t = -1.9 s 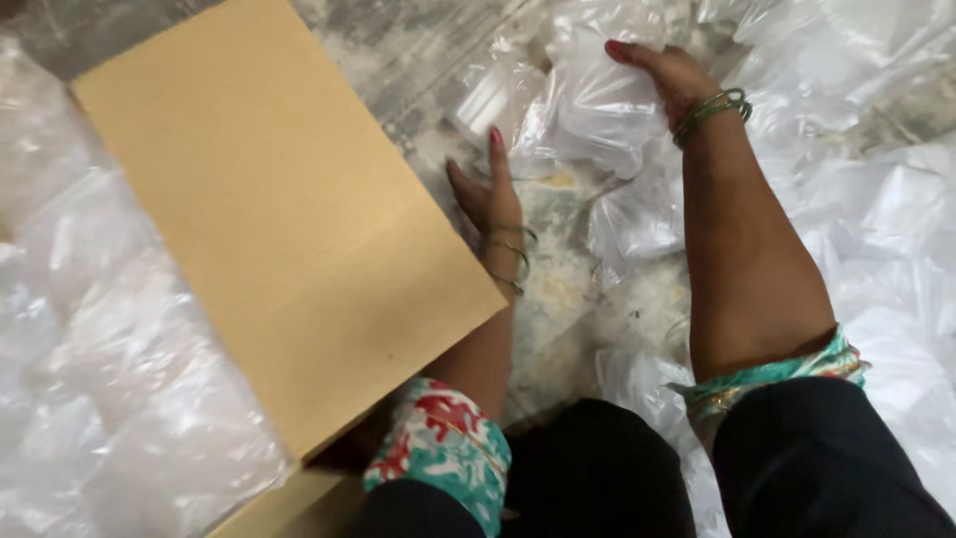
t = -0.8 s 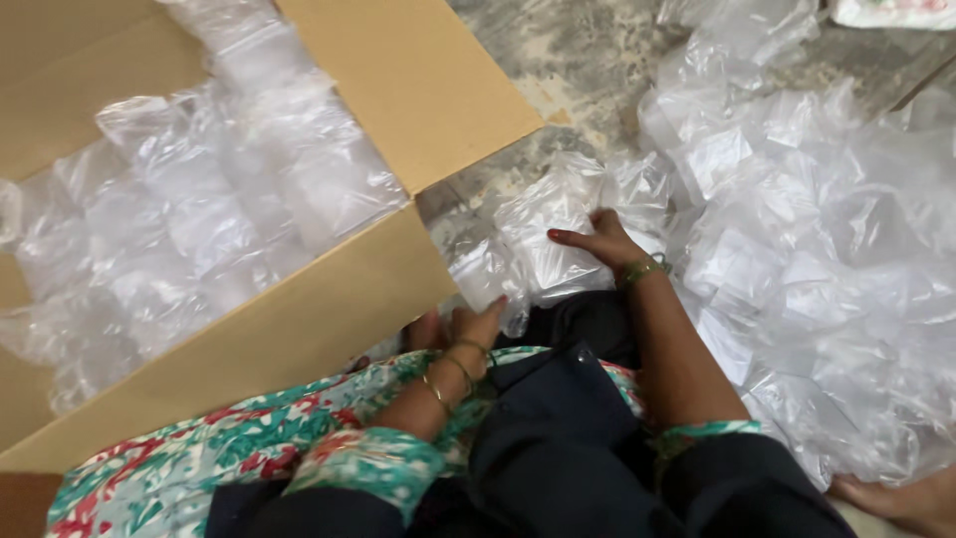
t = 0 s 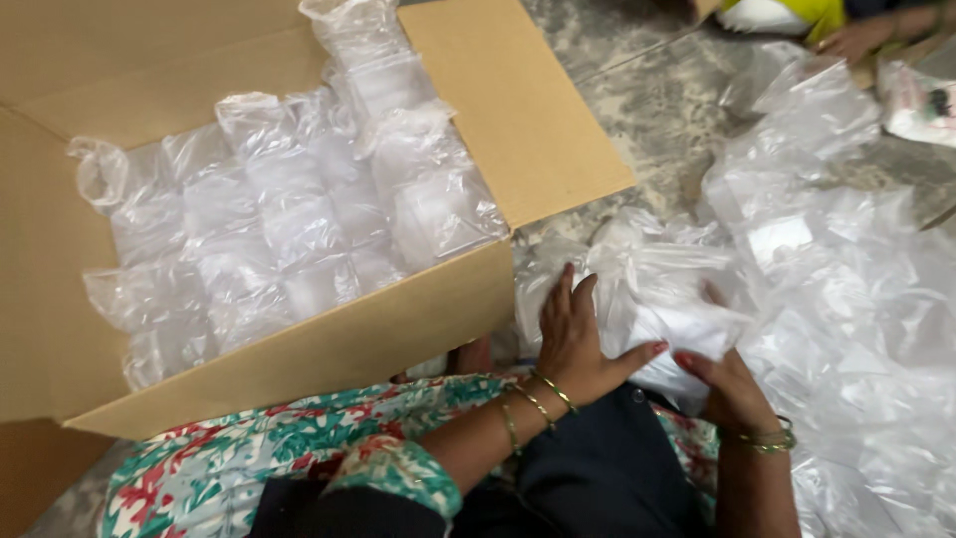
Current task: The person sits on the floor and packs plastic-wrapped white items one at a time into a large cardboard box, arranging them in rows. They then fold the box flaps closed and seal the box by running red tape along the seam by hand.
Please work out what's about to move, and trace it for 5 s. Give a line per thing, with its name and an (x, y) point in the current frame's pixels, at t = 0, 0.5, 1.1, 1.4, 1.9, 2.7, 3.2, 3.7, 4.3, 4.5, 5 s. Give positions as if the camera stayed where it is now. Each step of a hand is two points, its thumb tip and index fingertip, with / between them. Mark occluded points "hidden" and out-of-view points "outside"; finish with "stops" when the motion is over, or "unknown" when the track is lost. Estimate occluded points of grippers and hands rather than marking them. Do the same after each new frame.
plastic-wrapped white packet: (669, 321) (299, 203) (298, 218) (319, 229) (357, 221) (378, 236) stops
plastic-wrapped white packet: hidden (631, 247) (631, 235) (669, 232) (572, 300) (569, 333) (454, 262) (348, 175) (341, 157) stops
plastic-wrapped white packet: (541, 284) (541, 284) (541, 284) (541, 284) (541, 284) (541, 284) (541, 284) (571, 304) (599, 276) (588, 269) (590, 296)
left hand: (647, 354)/(584, 284) (327, 255)/(229, 198) (287, 216)/(275, 225) (311, 238)/(320, 241) (387, 221)/(296, 191) (581, 334)/(555, 332) (461, 277)/(376, 182) (333, 165)/(335, 183) (602, 330)/(574, 264) (611, 276)/(568, 288) (583, 265)/(563, 308)
right hand: (685, 364)/(701, 296) (633, 215)/(675, 184) (604, 238)/(646, 206) (644, 233)/(691, 195) (549, 323)/(578, 262) (589, 330)/(590, 306) (602, 326)/(579, 300) (560, 327)/(578, 292) (583, 295)/(641, 235) (588, 287)/(643, 239) (591, 255)/(607, 268)

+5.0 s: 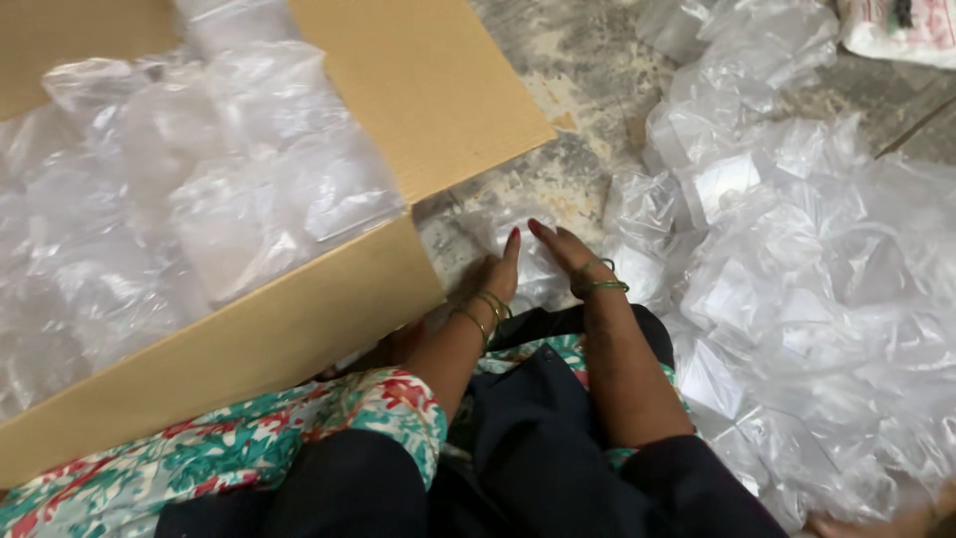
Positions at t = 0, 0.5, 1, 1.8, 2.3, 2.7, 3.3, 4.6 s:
plastic-wrapped white packet: (530, 262) (516, 293) (183, 32) (177, 69) (153, 59) stops
plastic-wrapped white packet: (635, 272) (635, 272) (635, 272) (635, 239) (639, 255) (630, 251) (532, 270) (90, 48)
left hand: (520, 229)/(507, 275) (506, 280)/(493, 282) (177, 21)/outside (167, 75)/(150, 119) (168, 121)/(159, 109) (543, 300)/(529, 276) (522, 241)/(500, 258) (88, 14)/(85, 43)
right hand: (527, 219)/(551, 229) (535, 282)/(536, 271) (558, 236)/(550, 203) (603, 210)/(653, 180) (630, 223)/(696, 200) (608, 229)/(691, 240) (525, 266)/(531, 242) (493, 258)/(482, 196)

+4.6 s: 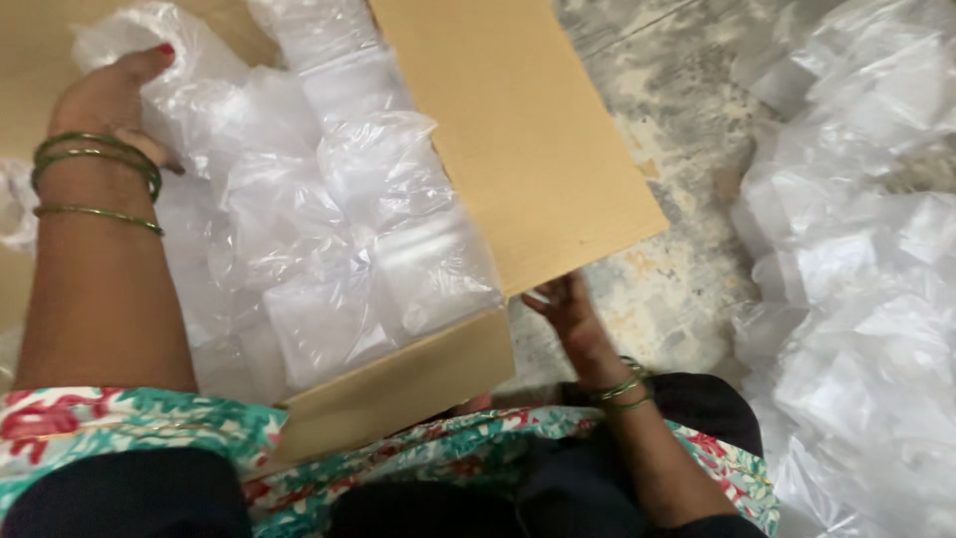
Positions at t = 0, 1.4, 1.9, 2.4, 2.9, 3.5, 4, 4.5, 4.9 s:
plastic-wrapped white packet: hidden hidden (791, 361) (763, 370) (638, 442) (489, 461) (187, 307) (222, 294) (222, 294)
left hand: (171, 45)/(163, 69) (150, 286)/(199, 253) (784, 350)/(711, 311) (751, 360)/(711, 341) (599, 429)/(596, 391) (426, 436)/(456, 387) (161, 267)/(165, 279) unknown
right hand: (575, 332)/(557, 251) (738, 353)/(781, 322) (796, 362)/(865, 349) (823, 408)/(900, 404) (812, 425)/(869, 391) (577, 467)/(559, 412) (755, 477)/(794, 416) (819, 458)/(865, 439) (903, 282)/(916, 289)

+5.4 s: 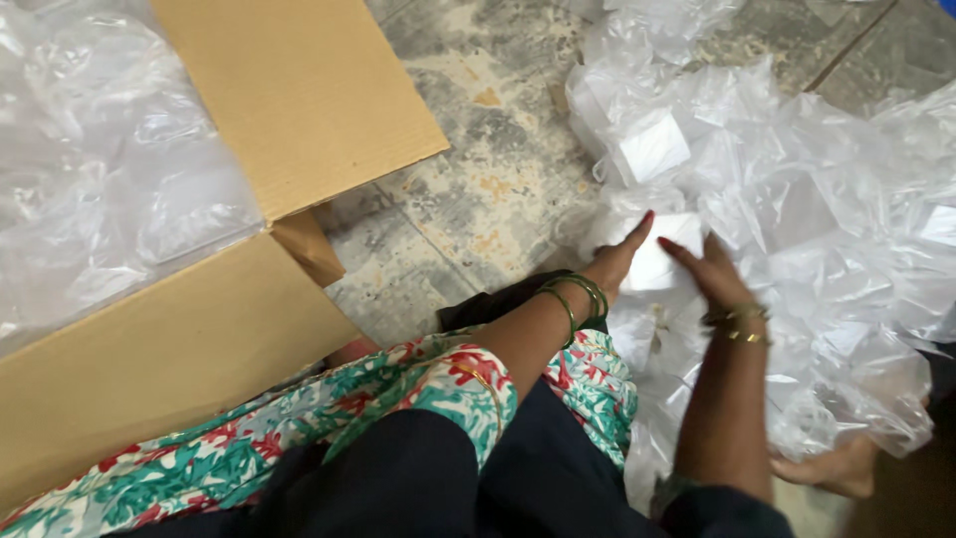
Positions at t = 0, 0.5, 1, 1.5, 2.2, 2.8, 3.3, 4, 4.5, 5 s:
plastic-wrapped white packet: (657, 251) (458, 298) outside outside stops
plastic-wrapped white packet: hidden hidden (553, 222) (553, 222) (545, 247) (543, 298) (540, 299) (516, 279) (656, 327) (594, 391)
plastic-wrapped white packet: hidden hidden hidden (637, 334) (671, 336) (566, 427) (566, 427) (566, 427) (566, 427) hidden
left hand: (653, 221)/(611, 252) (452, 305)/(461, 233) outside (75, 163)/outside (537, 259)/(555, 229) (520, 337)/(529, 266) (490, 279)/(487, 271) (571, 381)/(565, 369) (551, 399)/(498, 248) (595, 388)/(567, 328)
right hand: (663, 239)/(699, 222) (592, 335)/(603, 255) (639, 362)/(654, 305) (633, 313)/(631, 292) (642, 372)/(690, 317) (594, 413)/(636, 288) (545, 344)/(593, 275) (521, 329)/(580, 256) (693, 365)/(730, 301) (627, 433)/(618, 383)

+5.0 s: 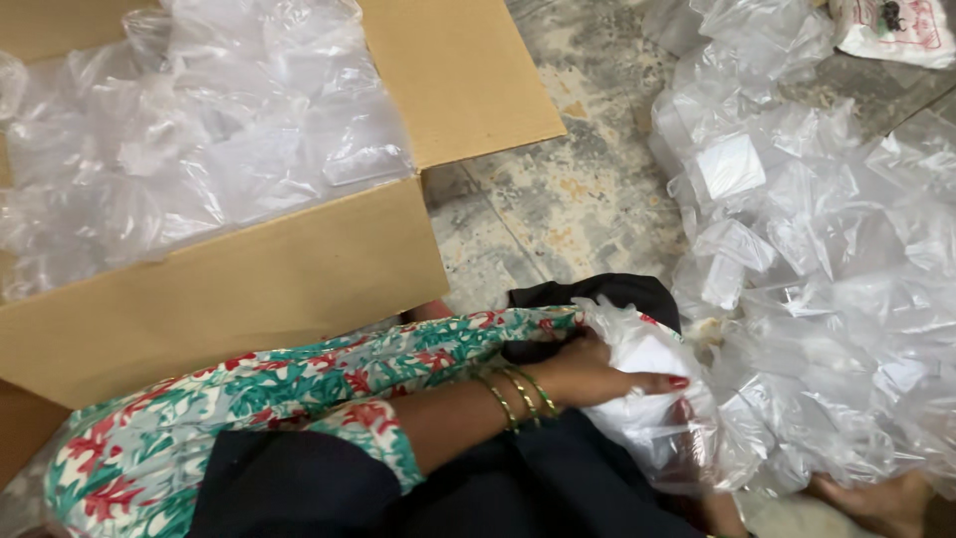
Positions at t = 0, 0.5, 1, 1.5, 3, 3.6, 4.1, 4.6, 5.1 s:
plastic-wrapped white packet: (653, 386) (254, 89) (108, 70) hidden hidden hidden hidden hidden hidden
plastic-wrapped white packet: hidden hidden (631, 137) (631, 137) (521, 225) (498, 231) (570, 285) outside (88, 33)
plastic-wrapped white packet: hidden hidden hidden (717, 267) (590, 235) (579, 242) (704, 324) (585, 287) (565, 289)
left hand: (657, 380)/(628, 327) (230, 61)/outside (154, 97)/(121, 91) (275, 83)/(184, 11) (537, 246)/(530, 239) (519, 242)/(507, 231) (584, 294)/(579, 234) outside (118, 22)/(88, 33)
right hand: (682, 429)/(675, 383) (547, 312)/(543, 274) (523, 313)/(518, 290) (683, 272)/(773, 234) (584, 248)/(619, 233) (593, 266)/(598, 199) (694, 358)/(709, 261) (600, 316)/(594, 247) (584, 305)/(573, 248)

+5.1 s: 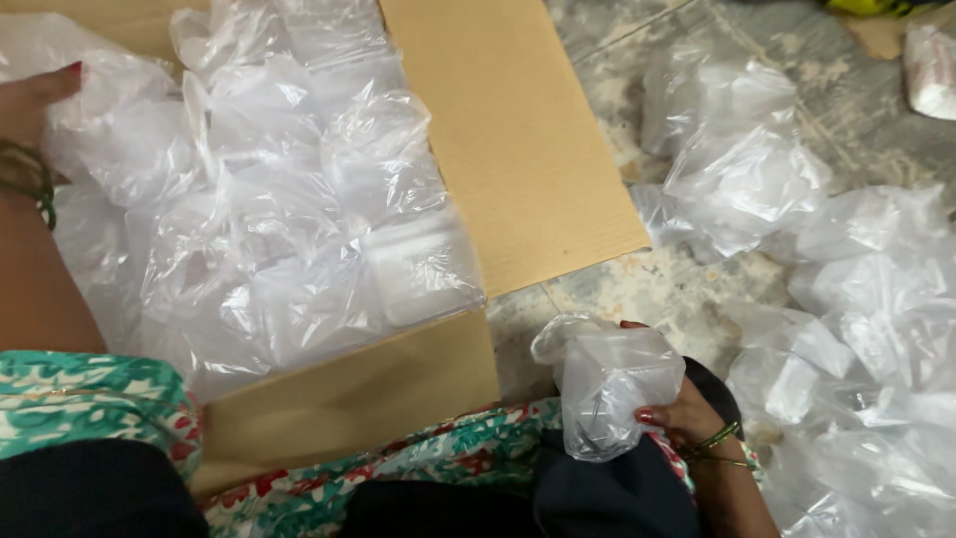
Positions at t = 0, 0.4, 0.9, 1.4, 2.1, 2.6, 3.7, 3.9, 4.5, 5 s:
plastic-wrapped white packet: (97, 105) (144, 102) (142, 86) hidden hidden hidden hidden hidden hidden hidden
plastic-wrapped white packet: (615, 386) (618, 387) (636, 365) (513, 494) (117, 323) (142, 319) (126, 324) (131, 327) (31, 371) (453, 456)
left hand: (130, 76)/(97, 84) (179, 64)/(172, 64) (206, 139)/(138, 116) outside/(451, 395) (137, 305)/(82, 326) (116, 279)/(86, 281) (132, 309)/(45, 278) (126, 302)/(77, 285) outside (441, 443)/(475, 424)
right hand: (642, 416)/(621, 331) (647, 417)/(623, 333) (667, 396)/(651, 341) outside/(543, 376) (712, 295)/(794, 267) (668, 290)/(759, 235) (669, 283)/(772, 237) (671, 284)/(776, 239) (701, 296)/(816, 258) (484, 530)/(495, 385)

